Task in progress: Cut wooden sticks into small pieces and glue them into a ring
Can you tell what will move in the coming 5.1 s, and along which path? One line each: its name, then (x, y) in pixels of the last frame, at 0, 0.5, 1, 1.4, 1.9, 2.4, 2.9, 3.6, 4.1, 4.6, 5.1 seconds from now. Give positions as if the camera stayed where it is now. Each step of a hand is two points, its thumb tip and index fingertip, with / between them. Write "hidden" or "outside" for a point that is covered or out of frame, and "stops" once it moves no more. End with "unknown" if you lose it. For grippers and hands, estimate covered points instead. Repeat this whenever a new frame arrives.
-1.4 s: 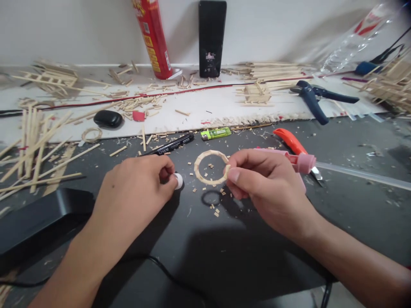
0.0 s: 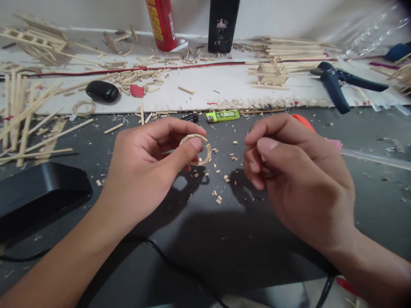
wooden ring: (195, 150) (176, 134) (178, 146) (183, 151) (186, 146) (208, 164) (216, 171) (219, 175) stops
pink hot glue gun: (331, 146) (331, 146) (331, 146) (331, 146) (297, 146) (320, 145) (318, 153) (310, 171) (307, 172) (306, 174) (307, 176)
left hand: (205, 141)/(207, 137) (181, 125)/(186, 116) (179, 137)/(182, 133) (185, 144)/(189, 138) (190, 139)/(193, 135) (213, 156)/(217, 153) (220, 160)/(225, 158) (221, 163)/(225, 164) stops
right hand: (253, 142)/(252, 150) (278, 141)/(267, 166) (195, 207)/(208, 229) (247, 217)/(264, 245) (292, 170)/(297, 171) (294, 160)/(286, 159) (304, 169)/(290, 174) (286, 197)/(289, 199) (279, 191)/(277, 195) (282, 194)/(263, 177) (282, 193)/(264, 179)

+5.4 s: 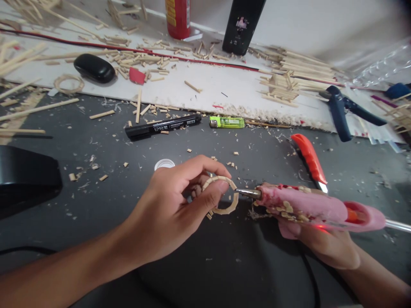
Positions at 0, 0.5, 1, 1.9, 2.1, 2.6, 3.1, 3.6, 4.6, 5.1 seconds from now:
wooden ring: (221, 195) (220, 195) (210, 172) (207, 168) (205, 168) (202, 163) (205, 169) (215, 187) (216, 189) (211, 188)
pink hot glue gun: (313, 210) (313, 210) (300, 173) stops
small wooden piece: hidden hidden (221, 192) (221, 192) (221, 192) (224, 194) (231, 202) (257, 174) (247, 184) (245, 178)
left hand: (225, 180)/(228, 182) (224, 182)/(225, 185) (216, 165)/(216, 168) (214, 158)/(213, 158) (213, 156)/(212, 158) (208, 151)/(207, 150) (213, 157)/(211, 161) (221, 179)/(219, 180) (219, 185)/(223, 182) (215, 175)/(221, 175)
right hand: (278, 218)/(264, 203) (276, 217)/(270, 212) (275, 175)/(276, 169) (224, 193)/(229, 202) (231, 195)/(231, 204) (231, 195)/(229, 200) (235, 207)/(235, 212) (242, 177)/(254, 170) (220, 201)/(239, 186) (236, 182)/(238, 178)

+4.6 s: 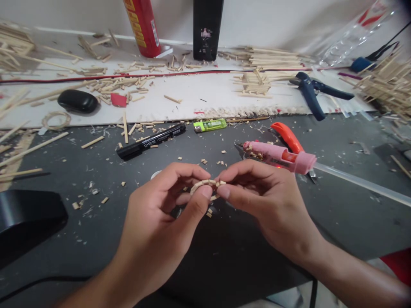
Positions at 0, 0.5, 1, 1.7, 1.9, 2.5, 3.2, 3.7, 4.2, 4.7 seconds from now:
wooden ring: (205, 190) (200, 191) (203, 190) (202, 190) (202, 190) (205, 182) (211, 189) (212, 192) (214, 190) (219, 189)
left hand: (208, 186)/(210, 183) (203, 178)/(207, 177) (216, 174)/(204, 170) (204, 181)/(205, 177) (204, 181)/(204, 177) (204, 181)/(206, 170) (206, 182)/(215, 181) (210, 185)/(218, 184) (212, 183)/(218, 183) (217, 186)/(218, 178)
right hand: (208, 200)/(222, 184) (219, 181)/(221, 177) (218, 182)/(220, 186) (215, 186)/(219, 186) (216, 186)/(217, 182) (202, 197)/(215, 192) (205, 197)/(220, 196) (212, 191)/(220, 194) (216, 187)/(223, 192) (220, 184)/(223, 182)

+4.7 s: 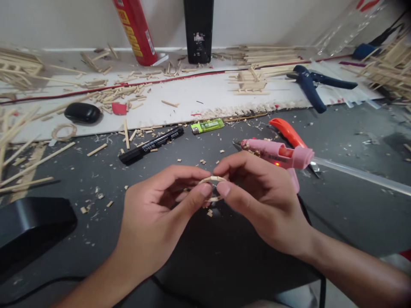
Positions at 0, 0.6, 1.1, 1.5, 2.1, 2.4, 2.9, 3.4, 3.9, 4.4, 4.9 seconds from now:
wooden ring: (214, 188) (210, 192) (205, 193) (209, 196) (212, 198) (207, 190) (202, 191) (203, 193) (201, 181) (207, 197) (204, 190)
pink hot glue gun: (281, 156) (281, 156) (281, 156) (281, 156) (281, 156) (281, 156) (281, 156) (281, 156) (281, 156) (277, 159) (303, 184)
small wooden piece: (217, 178) (215, 186) (213, 186) (215, 187) (216, 190) (215, 183) hidden hidden hidden hidden hidden
left hand: (213, 185)/(213, 177) (214, 187)/(218, 186) (210, 183)/(212, 183) (210, 184)/(214, 185) (211, 187)/(216, 188) (207, 181)/(207, 179) (208, 184)/(210, 180) (211, 187)/(212, 184) (202, 174)/(206, 170) (218, 186)/(218, 184) (218, 180)/(219, 181)
right hand: (215, 183)/(217, 181) (207, 193)/(217, 193) (212, 188)/(216, 195) (215, 189)/(219, 196) (215, 192)/(220, 200) (211, 193)/(216, 192) (215, 192)/(217, 195) (215, 191)/(217, 197) (271, 241)/(303, 263) (263, 170)/(267, 178) (276, 198)/(273, 202)

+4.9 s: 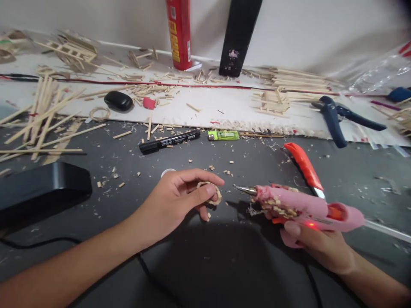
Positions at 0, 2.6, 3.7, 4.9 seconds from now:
wooden ring: (209, 193) (202, 190) (207, 183) (205, 221)
pink hot glue gun: (305, 212) (280, 208) (297, 172) (295, 188)
left hand: (225, 188)/(224, 189) (213, 184)/(216, 185) (214, 174)/(202, 174) (213, 214)/(211, 198)
right hand: (275, 220)/(271, 223) (259, 221)/(250, 219) (270, 175)/(263, 171) (272, 242)/(268, 222)

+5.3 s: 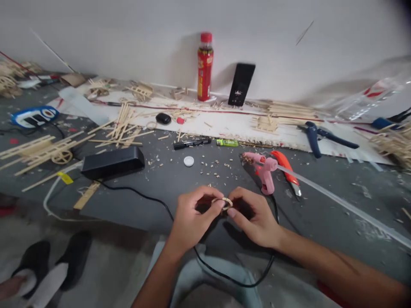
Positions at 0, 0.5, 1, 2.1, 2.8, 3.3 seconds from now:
wooden ring: (222, 204) (225, 213) (223, 204) (212, 200) (225, 206) (226, 206)
pink hot glue gun: (263, 166) (263, 166) (263, 166) (276, 170) (277, 203) hidden
left hand: (223, 200)/(222, 201) (226, 207)/(228, 208) (223, 202)/(227, 201) (207, 195)/(208, 191) (227, 197)/(227, 195) (226, 197)/(229, 197)
right hand: (227, 208)/(227, 208) (231, 211)/(231, 214) (231, 211)/(231, 207) (262, 176)/(261, 179) (265, 217)/(265, 218) unknown

